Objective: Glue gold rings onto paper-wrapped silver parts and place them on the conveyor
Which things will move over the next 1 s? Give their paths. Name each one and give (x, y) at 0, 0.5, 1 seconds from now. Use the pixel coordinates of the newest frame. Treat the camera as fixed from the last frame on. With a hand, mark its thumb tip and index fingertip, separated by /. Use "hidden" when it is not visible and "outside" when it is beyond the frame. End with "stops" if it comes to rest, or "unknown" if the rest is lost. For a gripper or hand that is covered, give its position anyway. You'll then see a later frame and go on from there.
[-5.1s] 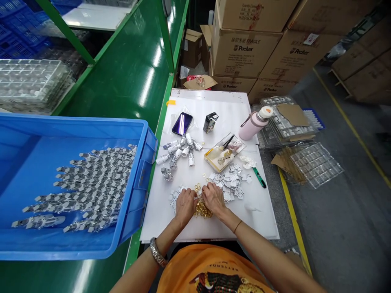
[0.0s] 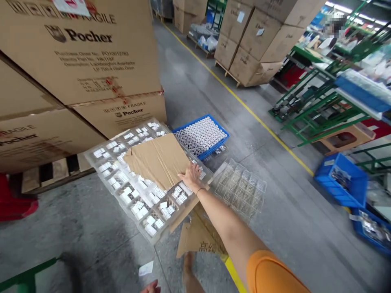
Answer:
torn brown cardboard sheet: (159, 160) (212, 173) (222, 204)
right hand: (183, 169)/(187, 163) (234, 192)/(232, 190) (223, 209)/(225, 207)

